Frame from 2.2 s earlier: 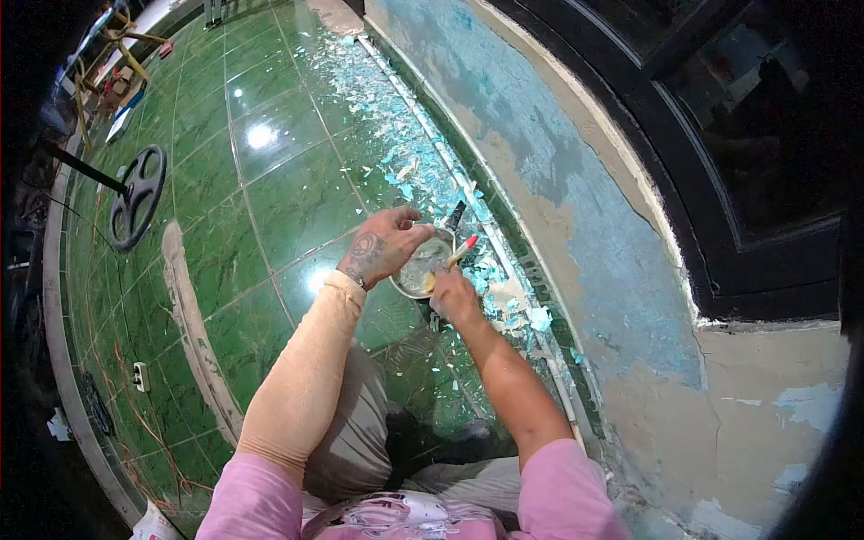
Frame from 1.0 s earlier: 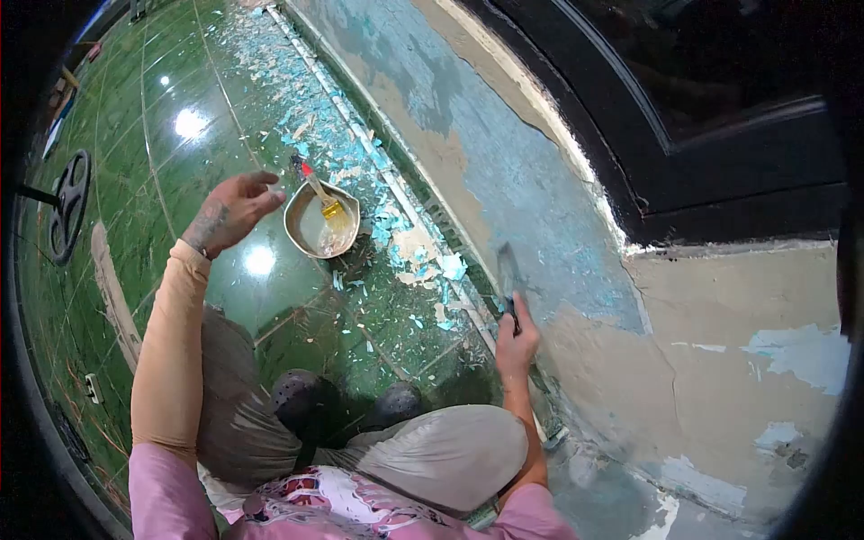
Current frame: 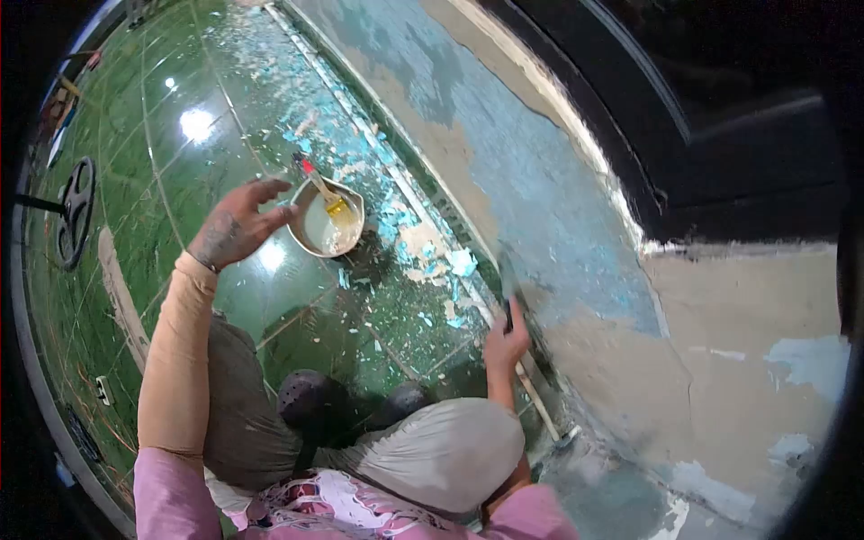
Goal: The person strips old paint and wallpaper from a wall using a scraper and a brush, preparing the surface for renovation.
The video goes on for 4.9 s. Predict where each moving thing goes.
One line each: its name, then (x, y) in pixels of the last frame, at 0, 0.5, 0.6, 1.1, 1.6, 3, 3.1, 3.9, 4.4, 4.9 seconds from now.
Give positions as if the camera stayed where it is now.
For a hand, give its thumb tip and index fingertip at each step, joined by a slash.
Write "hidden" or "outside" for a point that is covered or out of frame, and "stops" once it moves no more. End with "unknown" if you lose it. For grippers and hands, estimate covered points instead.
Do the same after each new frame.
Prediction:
metal scraper with dark handle: (508, 290) (506, 298) (501, 286) (481, 300) (497, 288) (504, 285) (510, 282) (509, 273) stops
left hand: (288, 207)/(283, 185) (305, 218)/(299, 193) (323, 218)/(316, 194) (485, 293)/(485, 273) (506, 293)/(494, 255) (515, 285)/(494, 257) (525, 293)/(504, 256) (524, 296)/(506, 257) (514, 293)/(502, 253) (517, 290)/(499, 257)
right hand: (506, 316)/(516, 295) (499, 323)/(510, 305) (499, 318)/(510, 300) (499, 323)/(491, 298) (806, 189)/(814, 131) (818, 298)/(829, 258) (825, 333)/(830, 297) (540, 228)/(523, 194) (534, 231)/(521, 193) (532, 230)/(518, 194)

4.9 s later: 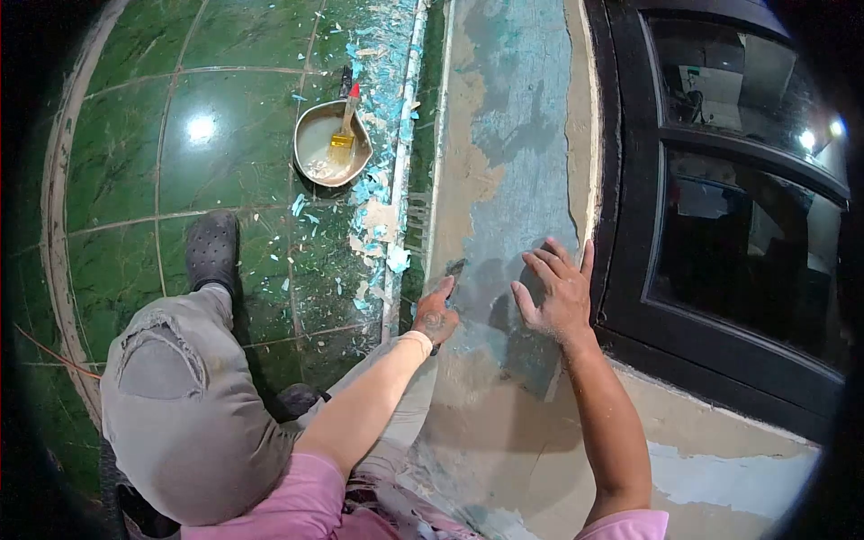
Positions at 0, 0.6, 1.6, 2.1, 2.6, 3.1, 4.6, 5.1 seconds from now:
metal scraper with dark handle: (447, 293) (445, 286) (458, 269) (456, 212) (479, 228) (482, 220) (466, 246) (470, 237)
left hand: (448, 311)/(447, 278) (447, 308)/(453, 278) (466, 284)/(465, 254) (457, 227)/(466, 194) (474, 248)/(487, 209) (472, 223)/(490, 191) (469, 255)/(474, 218) (477, 245)/(486, 212)

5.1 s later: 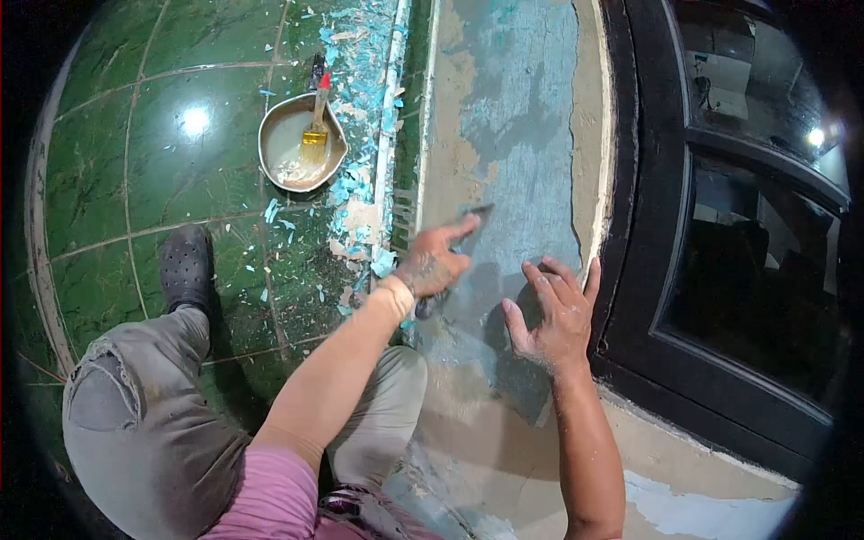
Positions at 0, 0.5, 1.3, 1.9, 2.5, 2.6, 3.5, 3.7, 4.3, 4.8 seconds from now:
metal scraper with dark handle: (455, 250) (457, 231) (475, 231) (445, 197) (434, 285) (427, 282) (430, 279) (430, 274) (437, 270) (432, 241)
left hand: (462, 260)/(475, 220) (461, 245)/(472, 212) (476, 218)/(487, 178) (451, 202)/(457, 179) (438, 296)/(443, 261) (434, 286)/(442, 252) (438, 275)/(444, 245) (437, 269)/(446, 237) (442, 259)/(450, 231) (433, 242)/(444, 212)

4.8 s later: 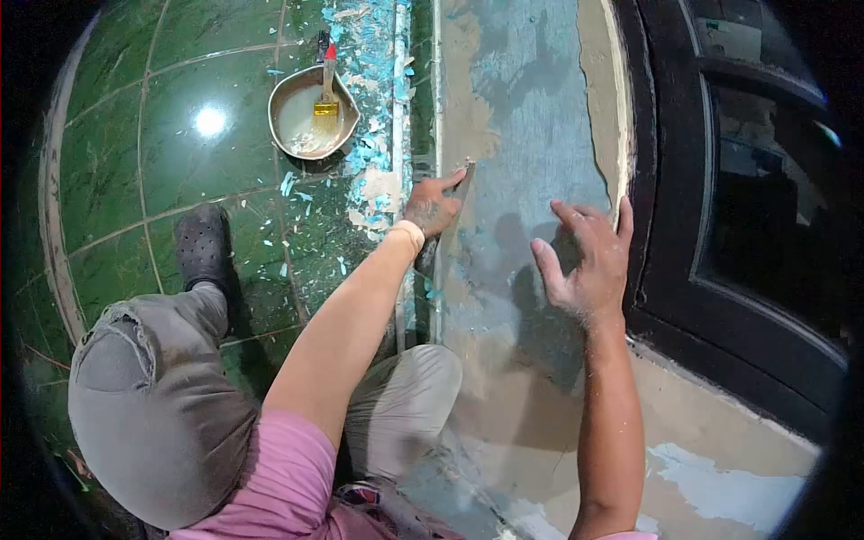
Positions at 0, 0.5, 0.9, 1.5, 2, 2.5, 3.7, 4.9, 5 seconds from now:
metal scraper with dark handle: (452, 198) (449, 288) (458, 318) (467, 332) (451, 304) (441, 289) (436, 285) (435, 233) (427, 282)
left hand: (453, 200)/(462, 169) (457, 288)/(461, 260) (462, 301)/(463, 275) (466, 324)/(467, 295) (460, 296)/(456, 274) (446, 278)/(449, 262) (445, 275)/(444, 253) (442, 228)/(447, 200) (435, 282)/(449, 253)
right hand: (539, 244)/(558, 206) (544, 243)/(563, 207) (546, 240)/(565, 207) (547, 244)/(564, 209) (549, 239)/(567, 201) (549, 241)/(568, 201) (551, 242)/(566, 206) (553, 240)/(570, 198) (557, 237)/(569, 198)

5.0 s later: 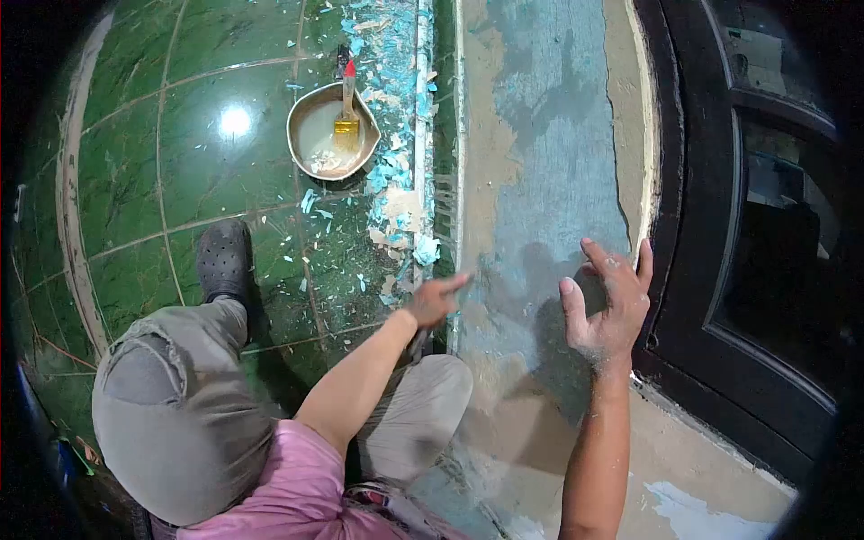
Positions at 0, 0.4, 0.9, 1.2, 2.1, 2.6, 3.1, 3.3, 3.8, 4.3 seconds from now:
metal scraper with dark handle: (444, 305) (454, 288) (434, 292) (441, 379) (488, 322) (456, 353) (459, 368) (463, 370) (466, 370) (453, 331)
left hand: (452, 306)/(468, 277) (465, 287)/(474, 255) (445, 303)/(453, 274) (434, 373)/(454, 357) (488, 334)/(500, 294) (449, 361)/(471, 337) (466, 368)/(471, 335) (468, 364)/(471, 335) (471, 355)/(471, 336) (459, 324)/(459, 304)

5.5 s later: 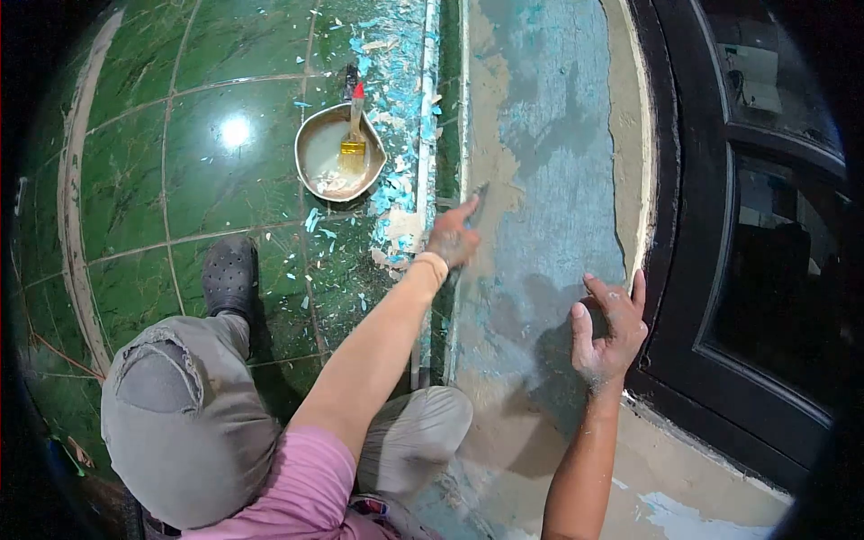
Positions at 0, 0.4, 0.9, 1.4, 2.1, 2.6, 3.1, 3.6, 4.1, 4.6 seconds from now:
paintbrush with red-tipped handle: (354, 130) (354, 130) (354, 130) (359, 133) (425, 136) (508, 106) (466, 134) (452, 243) (343, 158) (457, 274)
metal scraper with dark handle: (467, 223) (479, 253) (335, 189) (296, 174) (292, 172) (296, 177) (296, 174) (288, 177) (291, 181) (303, 188)
left hand: (474, 237)/(473, 205) (487, 265)/(482, 227) (336, 169)/(349, 169) (294, 181)/(300, 177) (290, 192)/(289, 178) (296, 198)/(294, 187) (293, 199)/(290, 186) (283, 199)/(284, 186) (289, 206)/(280, 189) (290, 213)/(284, 198)
right hand: (579, 306)/(589, 282) (580, 305)/(589, 279) (582, 305)/(591, 282) (353, 115)/(385, 106) (423, 141)/(421, 132) (511, 92)/(518, 95) (462, 124)/(467, 121) (453, 256)/(452, 254) (343, 152)/(348, 149) (457, 283)/(461, 279)

